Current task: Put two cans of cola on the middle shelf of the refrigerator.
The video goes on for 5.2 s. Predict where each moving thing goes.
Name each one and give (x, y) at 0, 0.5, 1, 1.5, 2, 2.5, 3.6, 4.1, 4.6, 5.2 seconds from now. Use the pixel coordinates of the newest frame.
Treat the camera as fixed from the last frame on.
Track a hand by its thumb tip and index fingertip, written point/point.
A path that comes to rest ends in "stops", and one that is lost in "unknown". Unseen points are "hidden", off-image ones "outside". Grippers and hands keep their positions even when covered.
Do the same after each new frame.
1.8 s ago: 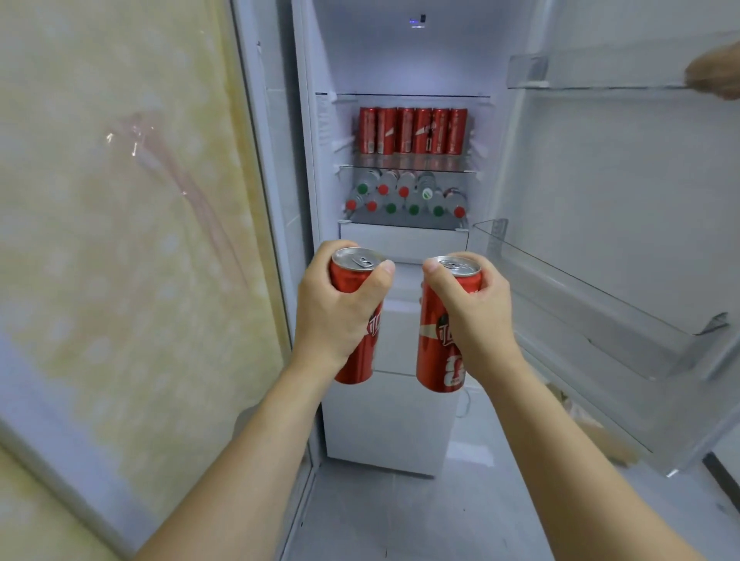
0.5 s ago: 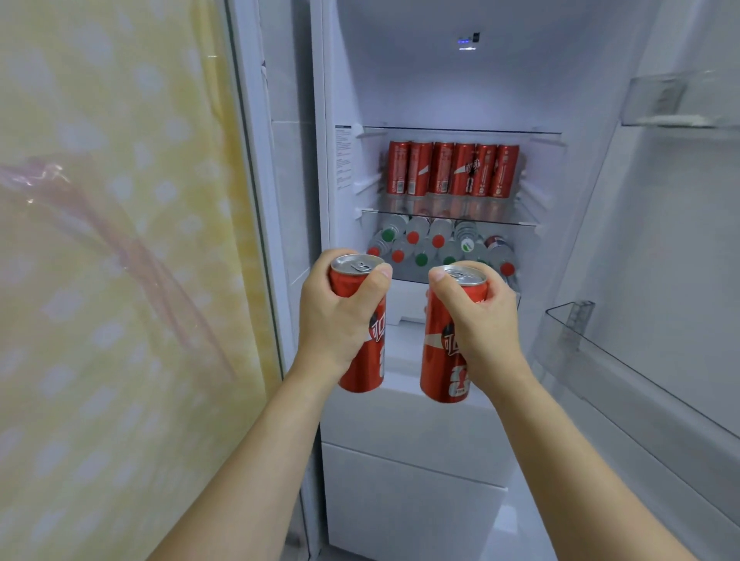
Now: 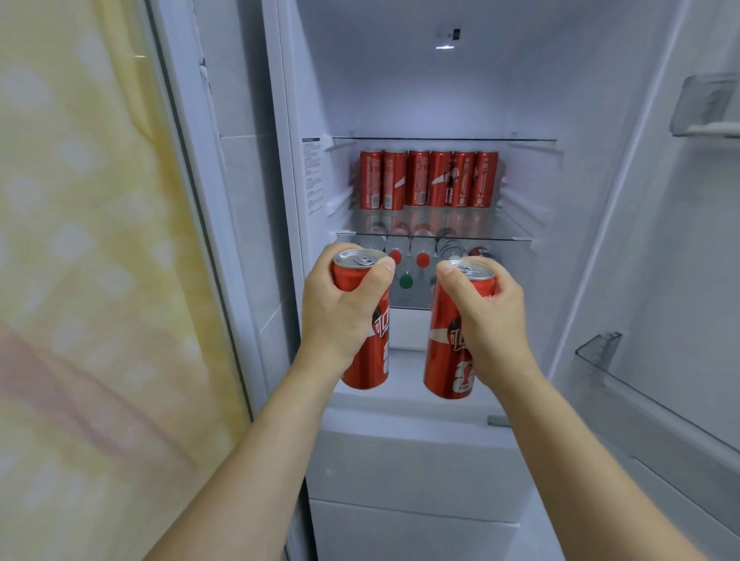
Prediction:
red cola can: (367, 320) (403, 237) (405, 195) (408, 197) (411, 188) (411, 183) stops
red cola can: (454, 330) (469, 242) (455, 200) (448, 194) (443, 189) (439, 185) stops
left hand: (390, 258)/(375, 257) (420, 180)/(411, 183) (417, 145)/(410, 149) (421, 158)/(411, 158) (409, 152)/(409, 160) (412, 150)/(407, 158) (422, 176)/(399, 157) (421, 180)/(399, 161) (420, 180)/(400, 157) (422, 213)/(413, 181)
right hand: (438, 263)/(449, 265) (461, 186)/(469, 190) (451, 149)/(459, 152) (439, 154)/(448, 157) (441, 152)/(444, 159) (438, 150)/(443, 158) (441, 165)/(454, 154) (440, 167)/(454, 157) (441, 170)/(456, 162) (450, 225)/(467, 207)

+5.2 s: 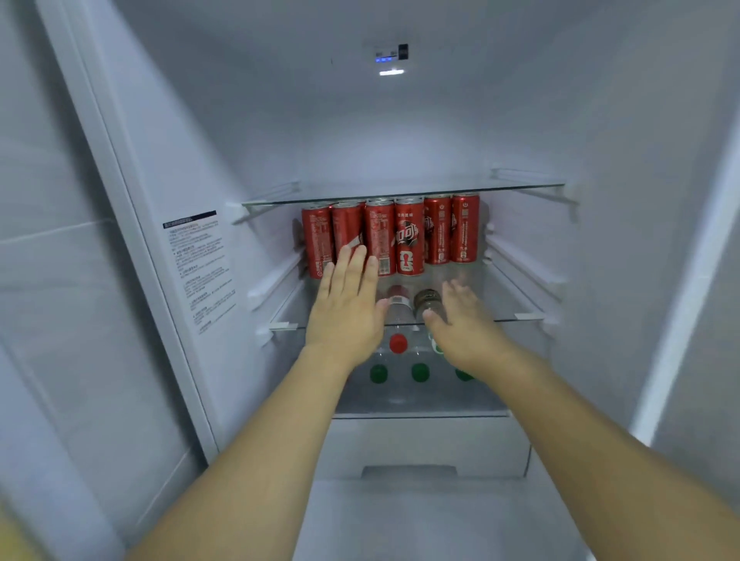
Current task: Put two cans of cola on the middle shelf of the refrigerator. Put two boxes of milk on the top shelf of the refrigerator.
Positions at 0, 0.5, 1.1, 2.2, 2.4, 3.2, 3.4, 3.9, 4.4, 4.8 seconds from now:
left hand: (385, 293)/(369, 249) (354, 309)/(340, 266) (339, 327)/(328, 289) (73, 480)/(49, 399) outside unknown
right hand: (427, 307)/(447, 276) (408, 340)/(421, 297) (389, 343)/(402, 302) (179, 461)/(190, 383) (66, 547)/(81, 438) unknown

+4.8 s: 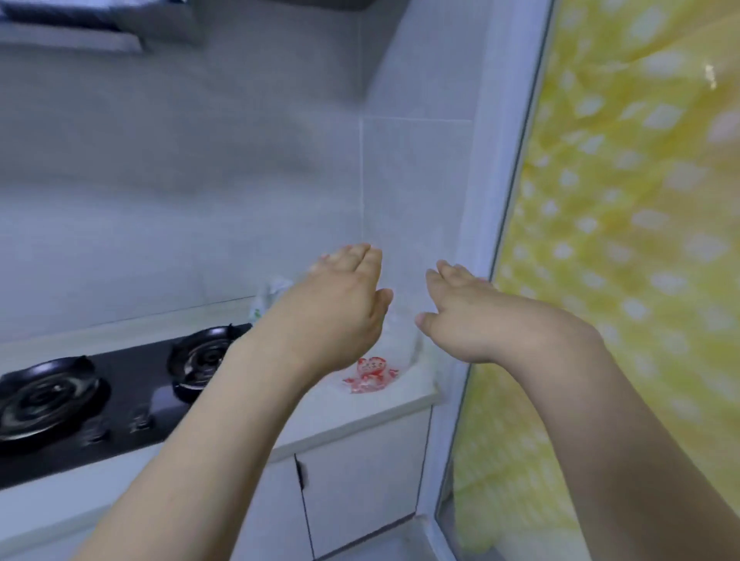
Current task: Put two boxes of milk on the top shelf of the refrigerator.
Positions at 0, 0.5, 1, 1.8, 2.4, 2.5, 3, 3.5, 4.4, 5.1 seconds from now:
white and green milk carton: hidden hidden hidden (328, 292) (328, 292) (328, 292) (328, 292) (328, 289) (328, 287) (272, 237)
white and green milk carton: hidden hidden hidden hidden hidden hidden (328, 307) (328, 310) (335, 299) (307, 242)
left hand: (387, 282)/(375, 236) (242, 263)/(232, 229) (284, 227)/(274, 202) (279, 215)/(273, 201) (310, 233)/(308, 223) (314, 238)/(312, 229) (324, 279)/(328, 273) (326, 286)/(328, 272) (330, 284)/(323, 275) (279, 227)/(262, 217)
right hand: (415, 304)/(428, 261) (278, 276)/(286, 244) (313, 242)/(319, 219) (312, 230)/(317, 217) (341, 241)/(343, 235) (343, 248)/(346, 245) (339, 290)/(341, 294) (328, 314)/(326, 308) (335, 300)/(339, 298) (306, 240)/(315, 239)

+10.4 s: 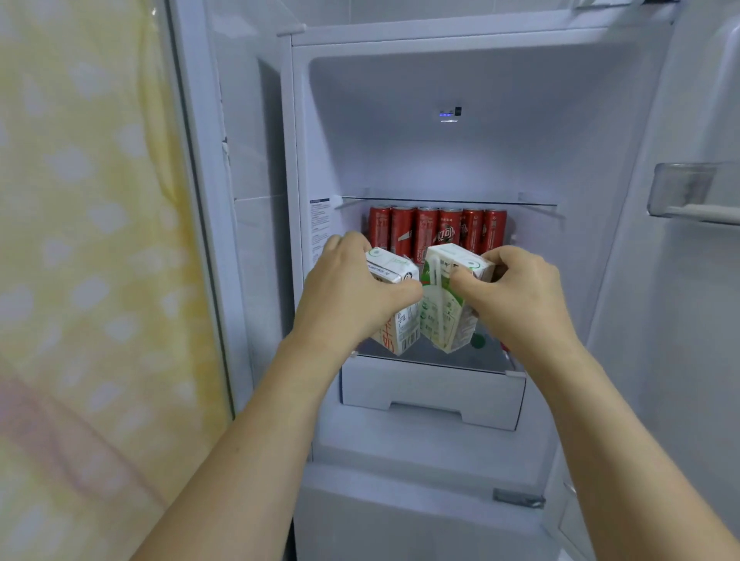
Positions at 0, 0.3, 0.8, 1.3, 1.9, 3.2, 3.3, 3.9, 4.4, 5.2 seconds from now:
white and green milk carton: (394, 301) (392, 240) (409, 155) (425, 159) (431, 174) (432, 175) (431, 175) (425, 171) stops
white and green milk carton: (453, 297) (455, 242) (461, 157) (463, 164) (466, 174) (471, 176) (470, 175) stops
left hand: (412, 280)/(378, 255) (407, 221)/(375, 199) (418, 134)/(392, 129) (434, 134)/(412, 137) (440, 152)/(422, 151) (443, 169)/(424, 147) (445, 169)/(420, 145) (425, 169)/(413, 167) (405, 219)/(397, 194) (402, 243)/(391, 219)
right hand: (457, 267)/(470, 274) (464, 216)/(473, 221) (470, 138)/(479, 157) (468, 144)/(478, 152) (466, 157)/(474, 163) (482, 180)/(481, 182) (484, 180)/(484, 181) (470, 172)/(479, 165) (430, 230)/(445, 202) (421, 263)/(425, 238)

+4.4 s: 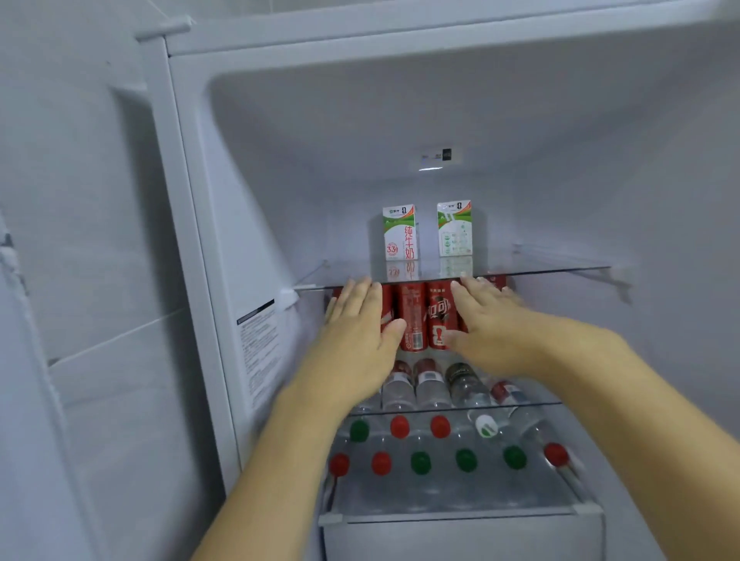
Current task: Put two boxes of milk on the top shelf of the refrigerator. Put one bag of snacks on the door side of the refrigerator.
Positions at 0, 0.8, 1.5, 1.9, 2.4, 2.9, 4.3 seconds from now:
left hand: (402, 313)/(379, 272) (404, 354)/(376, 312) (285, 472)/(240, 400) outside unknown
right hand: (442, 324)/(451, 276) (437, 379)/(430, 332) (331, 486)/(321, 402) outside/(160, 538) unknown

